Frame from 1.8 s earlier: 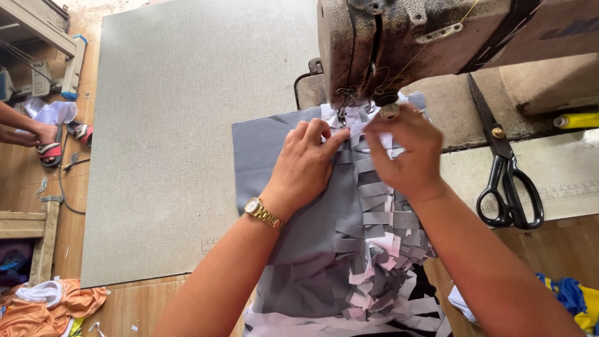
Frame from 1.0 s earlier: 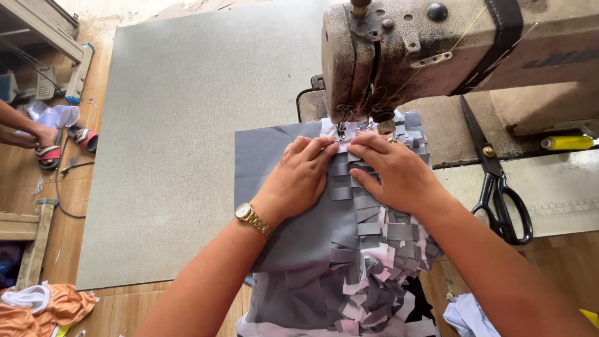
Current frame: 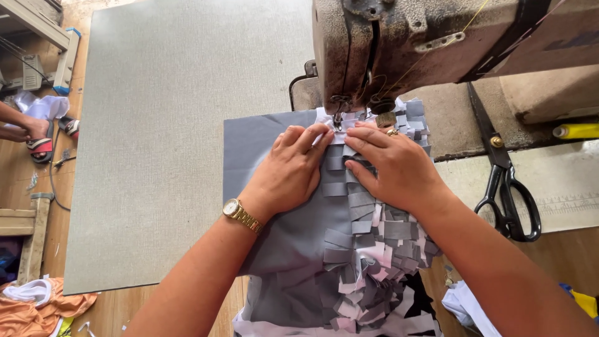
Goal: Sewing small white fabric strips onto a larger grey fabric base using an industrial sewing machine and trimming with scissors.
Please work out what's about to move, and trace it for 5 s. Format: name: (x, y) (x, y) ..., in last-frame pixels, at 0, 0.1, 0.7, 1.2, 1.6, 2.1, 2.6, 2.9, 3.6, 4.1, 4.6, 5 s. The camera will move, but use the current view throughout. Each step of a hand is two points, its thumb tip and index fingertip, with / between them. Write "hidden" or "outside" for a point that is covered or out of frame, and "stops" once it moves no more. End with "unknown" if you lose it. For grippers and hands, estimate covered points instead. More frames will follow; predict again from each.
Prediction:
short white fabric strip: (339, 139) (339, 142) (339, 140) (340, 129) (332, 129) stops
left hand: (317, 166)/(330, 137) (317, 166)/(330, 137) (317, 162)/(330, 132) (316, 158)/(329, 126) (287, 176)/(273, 135) (286, 183)/(268, 143) (275, 195)/(270, 159) (278, 197)/(271, 159) (278, 197)/(271, 160) (298, 194)/(294, 156) (400, 196)/(370, 141) (397, 194)/(372, 142)
right hand: (346, 162)/(344, 141) (346, 162)/(344, 141) (349, 158)/(345, 138) (356, 143)/(349, 129) (341, 196)/(328, 176) (332, 199)/(350, 151) (277, 261)/(276, 205) (310, 212)/(331, 164) (330, 193)/(355, 147) (394, 238)/(393, 192) (461, 294)/(450, 277) (390, 330)/(392, 319)

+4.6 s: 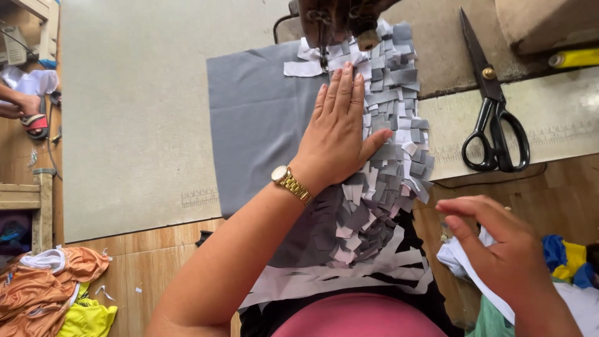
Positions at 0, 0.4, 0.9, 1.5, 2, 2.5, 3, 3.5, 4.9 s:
long white fabric strip: hidden hidden (415, 273) (384, 284) (362, 316) (183, 170) (265, 87) (235, 86) (232, 89)
left hand: (391, 133)/(360, 76) (388, 131)/(362, 78) (402, 257)/(416, 243) (350, 291)/(341, 284) (355, 333)/(357, 321) (153, 180)/(147, 198) (265, 72)/(262, 70) (307, 82)/(296, 85) (313, 100)/(327, 81)
right hand: (449, 222)/(439, 208) (383, 269)/(385, 259) (405, 272)/(403, 265) (425, 285)/(422, 266) (384, 313)/(375, 301) (363, 158)/(350, 149) (341, 72)/(344, 66) (339, 78)/(351, 61) (349, 93)/(345, 85)

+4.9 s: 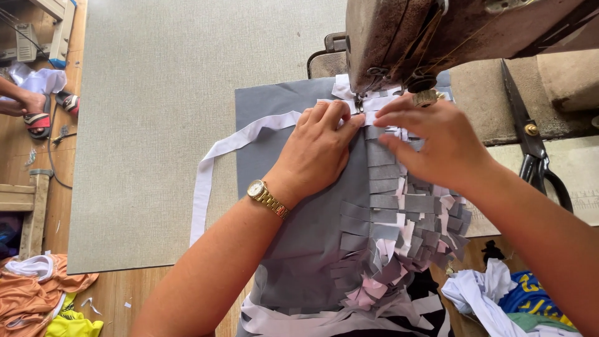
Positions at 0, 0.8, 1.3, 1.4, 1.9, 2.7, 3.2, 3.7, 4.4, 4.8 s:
black tailor scissors: (533, 144) (533, 144) (533, 144) (533, 144) (533, 144) (533, 144) (533, 144) (533, 144) (497, 224) (396, 209)
long white fabric strip: (262, 123) (265, 122) (264, 119) (263, 120) (263, 115) (250, 115) (239, 122) (273, 107) (271, 118) (274, 117)
left hand: (346, 139)/(362, 121) (343, 151)/(357, 124) (343, 150)/(356, 123) (342, 149)/(356, 123) (341, 144)/(354, 117) (335, 111)/(347, 87) (311, 125)/(310, 105) (282, 126)/(279, 105) (282, 112)/(278, 113) (282, 114)/(289, 109)
right hand: (385, 136)/(382, 128) (375, 148)/(369, 127) (376, 147)/(369, 128) (377, 147)/(370, 128) (376, 141)/(369, 122) (453, 240)/(450, 214) (561, 305)/(549, 284) (540, 242)/(554, 216) (546, 291)/(512, 253) (455, 228)/(420, 248)

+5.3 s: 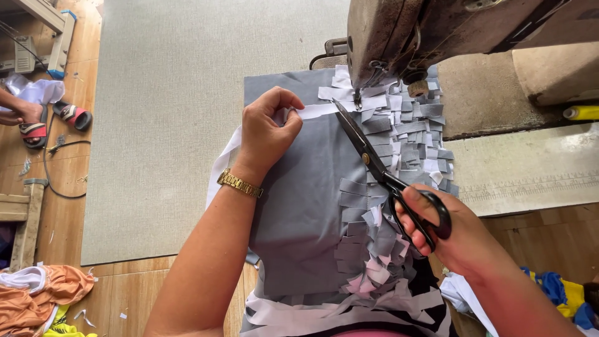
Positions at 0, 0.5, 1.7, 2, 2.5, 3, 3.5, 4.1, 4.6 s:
black tailor scissors: (376, 170) (494, 203) (509, 135) stops
long white fabric strip: (283, 115) (299, 116) (236, 158) (236, 160) (326, 123) (301, 142) (317, 122) (284, 137) (283, 134)
left hand: (291, 114)/(300, 113) (290, 112)/(296, 113) (329, 134)/(331, 131) (328, 131)/(327, 131) (320, 117)/(321, 114) (296, 124)/(300, 119) (312, 108)/(312, 109) (348, 146)/(359, 127) (347, 151)/(352, 124)
right hand: (406, 187)/(400, 210) (486, 235)/(496, 231) (330, 163)/(334, 118) (347, 135)/(346, 136) (380, 121)/(377, 116) (344, 143)/(337, 141) (371, 115)/(383, 105) (368, 145)/(362, 132) (370, 144)/(365, 126)

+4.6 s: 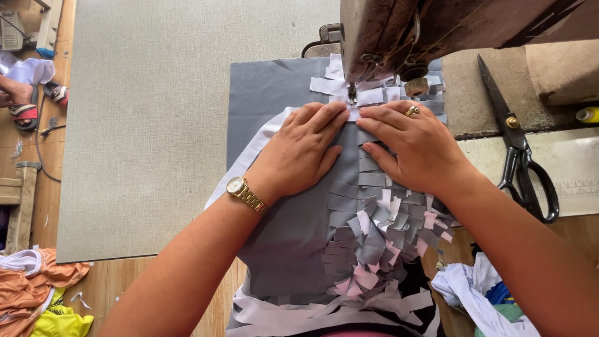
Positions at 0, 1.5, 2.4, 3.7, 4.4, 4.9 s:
grey fabric base with sewn strips: (337, 173) (336, 167) (334, 165) (334, 165) (334, 165) (333, 186)
black tailor scissors: (515, 138) (515, 138) (502, 167) (439, 206) (521, 159) (521, 159)
long white fabric strip: (270, 128) (270, 122) (304, 102) (291, 109) (221, 303) (225, 303)
left hand: (338, 149)/(345, 118) (339, 140)/(344, 103) (300, 99)/(297, 95) (287, 99)/(295, 98) (213, 286)/(226, 298) (251, 290)/(258, 287)
right hand: (362, 142)/(358, 122) (370, 125)/(365, 109) (525, 227)/(514, 209) (452, 244)/(457, 242) (459, 277)/(457, 258) (399, 287)/(388, 270)

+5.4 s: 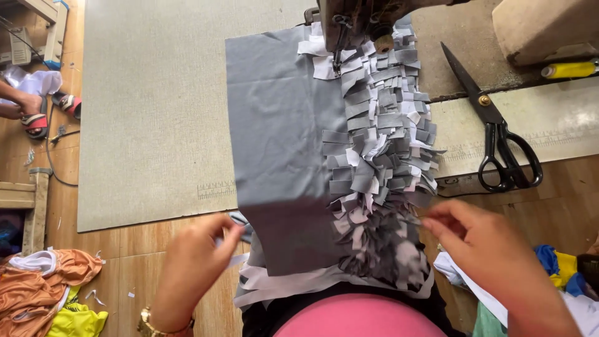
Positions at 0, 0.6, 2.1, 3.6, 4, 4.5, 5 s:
grey fabric base with sewn strips: (328, 150) (328, 146) (327, 139) (330, 142) (333, 140) (333, 141) (328, 137)
long white fabric strip: (234, 259) hidden (235, 82) (237, 78) (239, 76) (240, 75) (237, 68)
left hand: (243, 231)/(239, 235) (257, 129)/(253, 104) (228, 78)/(228, 61) (335, 121)/(334, 83) (335, 117)/(332, 84) (334, 117)/(331, 84) (329, 109)/(327, 75)
right hand: (421, 226)/(421, 219) (305, 141)/(325, 97) (348, 76)/(350, 78) (351, 104)/(347, 85) (353, 105)/(348, 84) (353, 105)/(349, 85) (349, 96)/(342, 74)

